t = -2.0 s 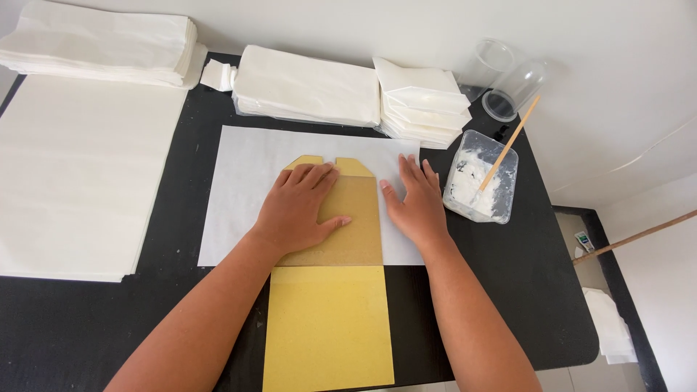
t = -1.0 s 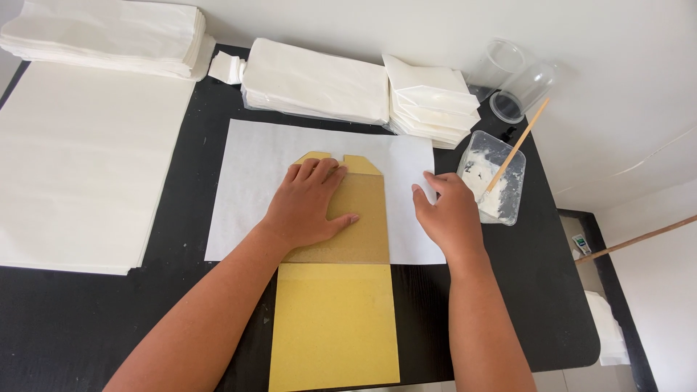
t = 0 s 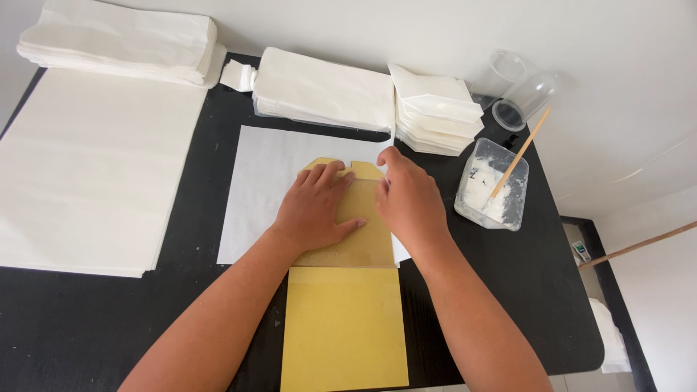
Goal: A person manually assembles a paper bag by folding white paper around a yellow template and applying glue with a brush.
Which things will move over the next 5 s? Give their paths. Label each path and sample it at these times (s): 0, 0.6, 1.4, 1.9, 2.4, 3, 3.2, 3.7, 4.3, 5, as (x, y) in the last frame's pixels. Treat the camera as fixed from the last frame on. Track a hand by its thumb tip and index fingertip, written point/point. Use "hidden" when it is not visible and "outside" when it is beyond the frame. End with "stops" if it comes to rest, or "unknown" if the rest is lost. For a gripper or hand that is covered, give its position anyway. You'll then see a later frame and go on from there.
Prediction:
white paper sheet: (338, 198) (327, 195) (333, 197) (334, 198) (342, 216) (347, 236) (349, 236) stops
yellow cardboard template: (344, 269) (344, 269) (344, 269) (341, 270) (342, 293) (347, 314) (347, 313) (353, 311) stops
left hand: (359, 222)/(351, 179) (336, 192)/(347, 163) (348, 204)/(345, 181) (347, 202)/(357, 182) (392, 278)/(401, 243) (403, 214)/(402, 183) (405, 209)/(404, 177) (402, 308)/(413, 272) (405, 233)/(406, 196) (414, 211)/(406, 178)
right hand: (388, 184)/(382, 168) (345, 196)/(347, 180) (384, 293)/(390, 262) (373, 305)/(387, 260) (376, 323)/(390, 277) (383, 352)/(403, 302) stops

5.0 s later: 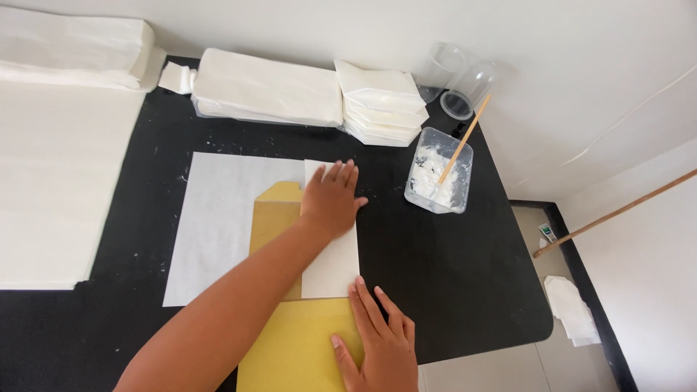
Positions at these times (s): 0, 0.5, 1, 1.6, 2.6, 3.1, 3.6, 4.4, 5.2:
left hand: (364, 200)/(355, 169) (333, 291)/(338, 250) (318, 311)/(324, 275) (317, 303)/(314, 274) (244, 245)/(226, 202) (205, 241)/(157, 188) (211, 231)/(204, 250) (294, 229)/(288, 249) (298, 259)/(299, 249)
right hand: (334, 335)/(350, 287) (340, 334)/(351, 288) (325, 221)/(328, 188) (309, 195)/(311, 164) (303, 194)/(310, 167) (303, 194)/(309, 166) (303, 195)/(309, 167) (304, 196)/(308, 168) (315, 197)/(311, 167)

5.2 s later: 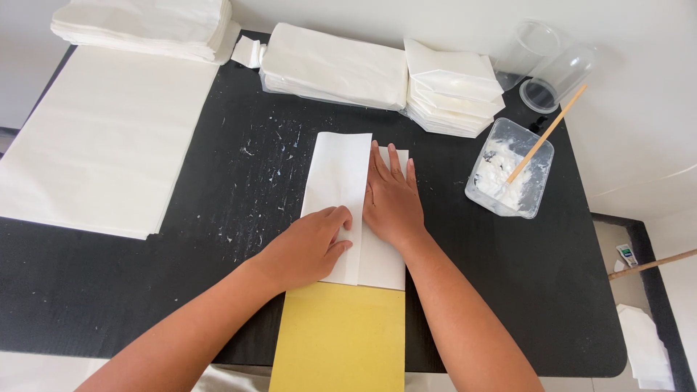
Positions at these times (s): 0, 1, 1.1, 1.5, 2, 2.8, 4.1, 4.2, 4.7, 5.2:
white paper sheet: (354, 210) (350, 209) (349, 209) (347, 210) (345, 211) (387, 226) (402, 220) stops
yellow cardboard template: (347, 286) (347, 286) (347, 286) (347, 286) (347, 286) (386, 303) (401, 292) stops
left hand: (343, 243)/(345, 234) (357, 244)/(355, 204) (355, 242)/(353, 205) (351, 243)/(344, 210) (351, 242)/(349, 209) (394, 265)/(396, 220) (416, 209)/(411, 167) (413, 195)/(406, 157) (388, 246)/(369, 197) (385, 220)/(363, 173)
right hand: (367, 182)/(366, 152) (352, 186)/(361, 153) (330, 196)/(332, 169) (296, 187)/(308, 161) (292, 156)/(309, 133) outside (402, 309)/(404, 268) stops

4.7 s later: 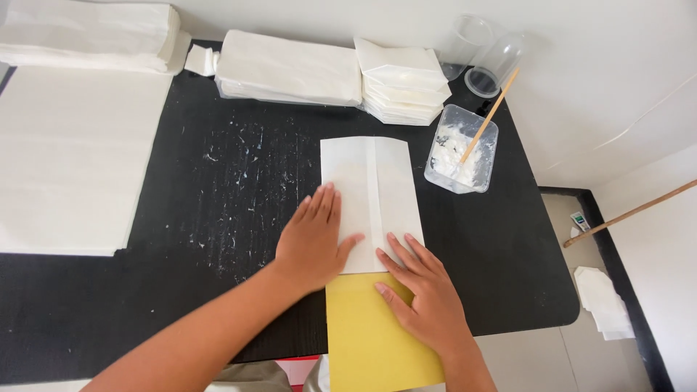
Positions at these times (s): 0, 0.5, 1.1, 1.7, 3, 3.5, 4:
white paper sheet: (370, 203) (369, 207) (371, 206) (371, 208) (372, 209) (358, 206) (355, 203)
left hand: (360, 233)/(337, 190) (354, 209)/(329, 168) (354, 190)/(326, 158) (359, 297)/(324, 288) (322, 265)/(345, 227) unknown
right hand: (377, 286)/(375, 251) (379, 287)/(376, 252) (380, 286)/(376, 254) (383, 286)/(393, 241) (387, 285)/(387, 247) stops

